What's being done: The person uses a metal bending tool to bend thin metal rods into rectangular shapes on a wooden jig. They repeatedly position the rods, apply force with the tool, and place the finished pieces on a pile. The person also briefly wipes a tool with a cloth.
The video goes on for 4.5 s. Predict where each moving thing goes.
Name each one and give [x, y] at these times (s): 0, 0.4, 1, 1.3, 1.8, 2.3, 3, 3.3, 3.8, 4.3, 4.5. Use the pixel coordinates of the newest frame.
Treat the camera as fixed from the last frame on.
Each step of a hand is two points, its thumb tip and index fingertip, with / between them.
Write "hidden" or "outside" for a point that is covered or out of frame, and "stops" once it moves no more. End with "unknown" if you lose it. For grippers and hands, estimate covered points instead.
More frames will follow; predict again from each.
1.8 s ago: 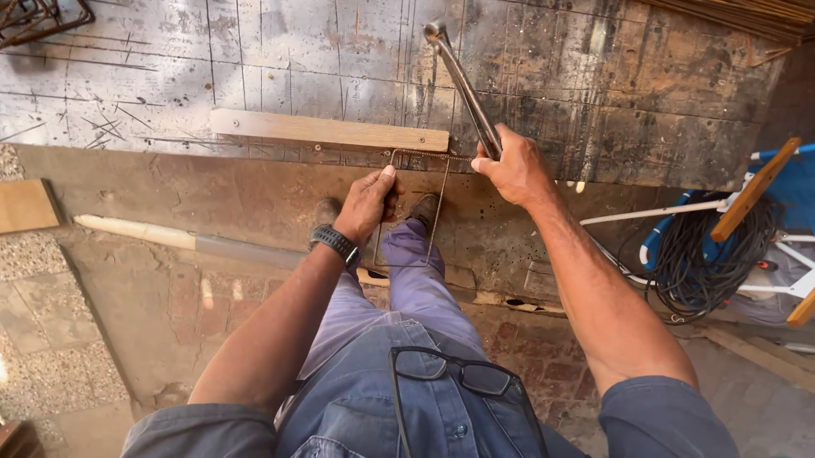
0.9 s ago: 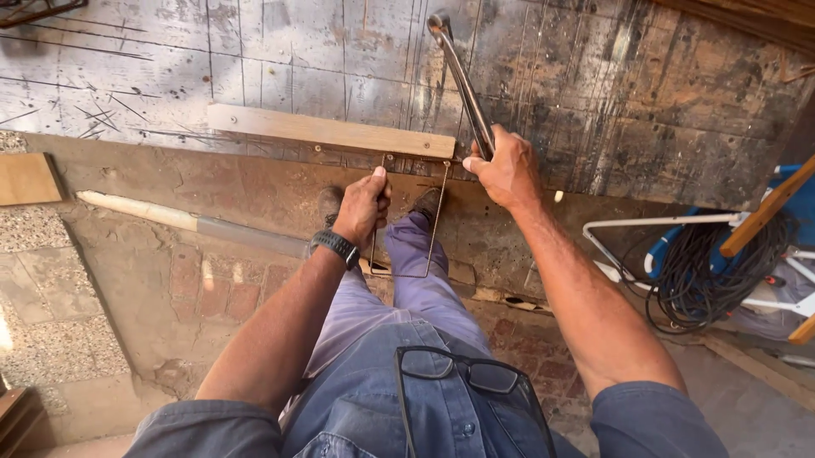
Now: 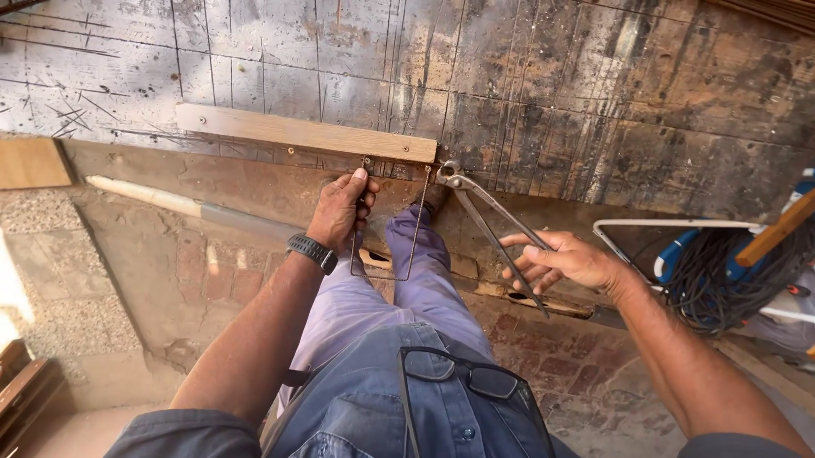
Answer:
long silver metal pincers: [494, 229] [500, 213] [495, 213] [472, 229] [414, 246] [385, 233] [371, 225] [377, 231] [442, 259] [417, 255] [411, 234]
rectangular bent metal rod: [391, 221] [390, 221] [390, 222] [390, 219] [388, 222] [389, 224] [389, 226] [391, 226] [390, 225] [396, 244] [394, 240]
black wristwatch: [313, 252] [315, 254] [313, 256] [309, 252] [300, 242] [290, 230] [284, 216] [288, 225] [275, 278] [260, 325] [268, 330]
left hand: [364, 170]/[375, 188] [363, 169]/[375, 187] [363, 169]/[375, 188] [364, 170]/[377, 189] [366, 170]/[379, 192] [370, 170]/[383, 194] [373, 170]/[376, 195] [372, 173]/[376, 202] [364, 268]/[364, 269] [371, 290]/[370, 291] [367, 289]/[366, 292]
right hand: [524, 250]/[503, 242] [539, 224]/[518, 241] [528, 258]/[532, 264] [485, 295]/[488, 294] [372, 292]/[375, 295] [333, 263]/[336, 265] [311, 235]/[314, 243] [326, 247]/[326, 249] [416, 310]/[418, 301] [446, 289]/[448, 289] [441, 274]/[445, 278]

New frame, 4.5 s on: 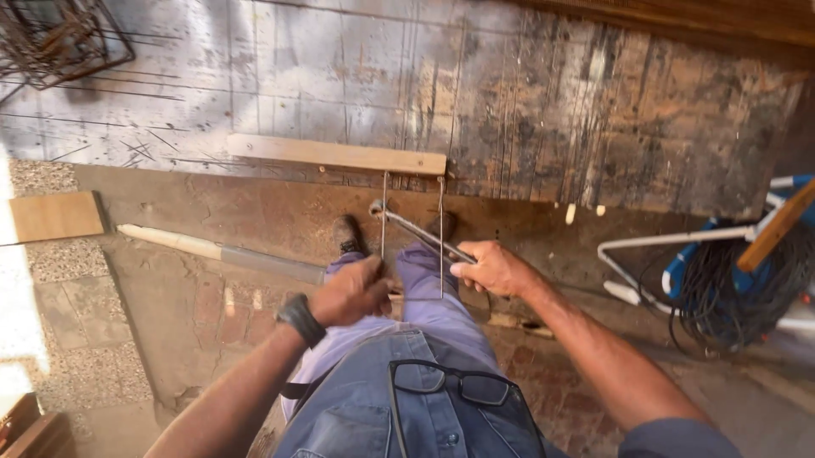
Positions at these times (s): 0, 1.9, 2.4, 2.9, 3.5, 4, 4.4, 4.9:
long silver metal pincers: [425, 237] hidden hidden [450, 365] [494, 267] [486, 272] [499, 230] [556, 96]
thin straight metal rod: hidden hidden hidden hidden [442, 77] [432, 86] [403, 71] [436, 59]
black wristwatch: [302, 321] [225, 85] outside outside [181, 83] [252, 118] [237, 118] [280, 114]
left hand: [390, 281]/[389, 286] [299, 11]/[302, 2] outside outside [310, 102]/[291, 118] [342, 110]/[340, 106] [320, 82]/[314, 72] outside/[322, 9]

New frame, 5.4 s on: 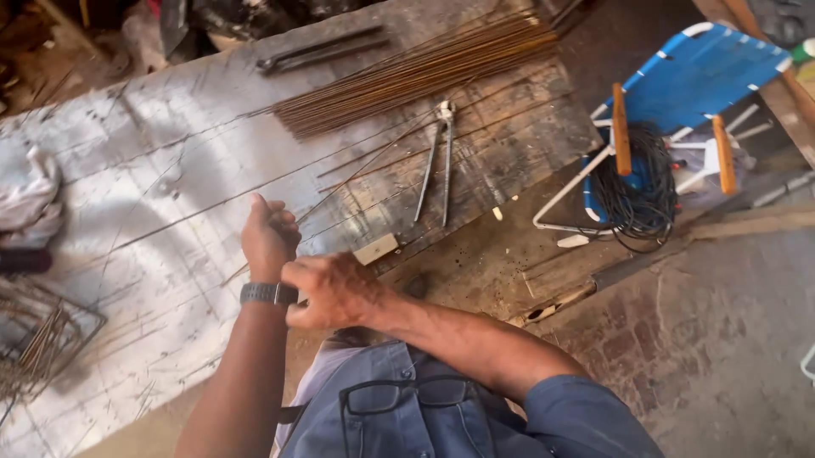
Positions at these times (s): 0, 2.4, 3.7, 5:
black wristwatch: [269, 294] [300, 306] [299, 243] [101, 197]
left hand: [254, 197]/[282, 208] [280, 212]/[304, 218] [274, 245]/[278, 218] [72, 186]/[58, 163]
right hand: [288, 309]/[287, 289] [329, 316]/[312, 313] [331, 222]/[313, 227] [151, 217]/[152, 214]

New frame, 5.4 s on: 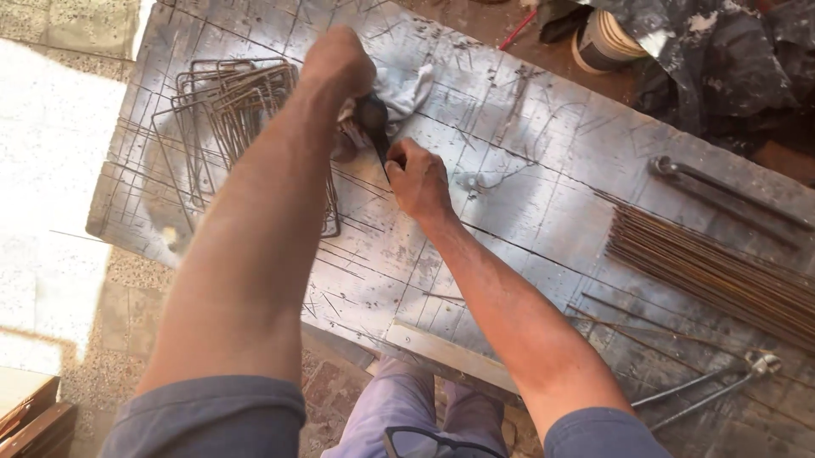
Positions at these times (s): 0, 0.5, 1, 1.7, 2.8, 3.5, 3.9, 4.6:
black wristwatch: [372, 117] [369, 126] [385, 125] [368, 138] [369, 39] [394, 156] [401, 171] [389, 136]
left hand: [361, 74]/[361, 74] [385, 92]/[369, 88] [399, 98]/[387, 95] [402, 99]/[354, 78] [380, 73]/[373, 77] [403, 126]/[391, 108] [408, 151]/[400, 137] [393, 106]/[374, 95]
right hand: [393, 161]/[390, 158] [388, 176]/[390, 158] [401, 178]/[401, 170] [369, 204]/[360, 179] [413, 243]/[413, 231] [438, 270]/[435, 260] [455, 284]/[450, 273] [477, 307]/[473, 293]

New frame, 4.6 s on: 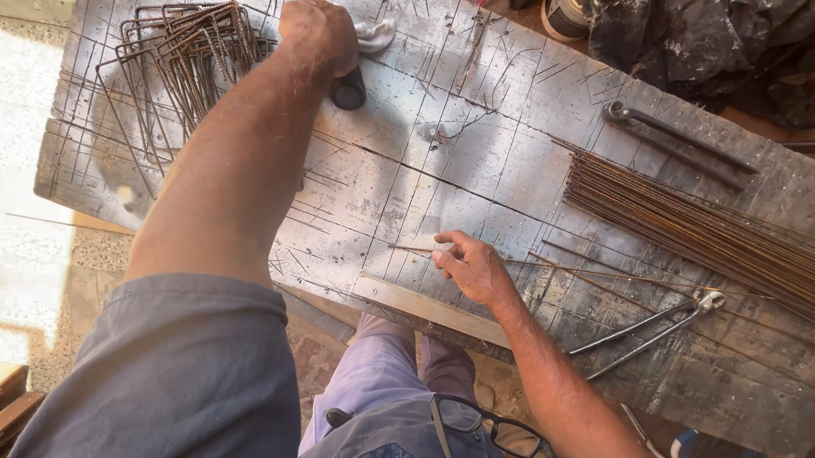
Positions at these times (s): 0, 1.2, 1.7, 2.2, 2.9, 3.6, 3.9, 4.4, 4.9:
black wristwatch: [346, 90] hidden [323, 68] [338, 68] [343, 56] [322, 55] [326, 50] [334, 36] [314, 77]
right hand: [437, 254]/[434, 244] [440, 265]/[439, 252] [427, 257]/[428, 246] [376, 199]/[392, 157] [339, 112]/[335, 71] [327, 99]/[326, 101] [303, 95]/[318, 95] [330, 92]/[331, 84] [330, 123]/[332, 107]

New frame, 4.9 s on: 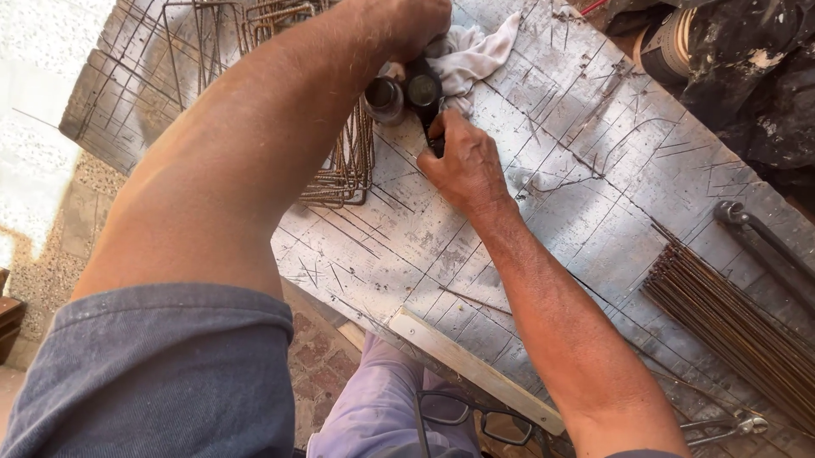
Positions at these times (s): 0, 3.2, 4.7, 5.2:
long silver metal pincers: [719, 431] [719, 431] [719, 431] [698, 454]
thin straight metal rod: [611, 355] [611, 355] [623, 359] [591, 385]
left hand: [424, 48]/[418, 48] [456, 68]/[453, 20] [593, 348]/[595, 343] [593, 379]/[590, 374]
right hand: [431, 152]/[439, 135] [506, 341]/[508, 318] [674, 455]/outside outside

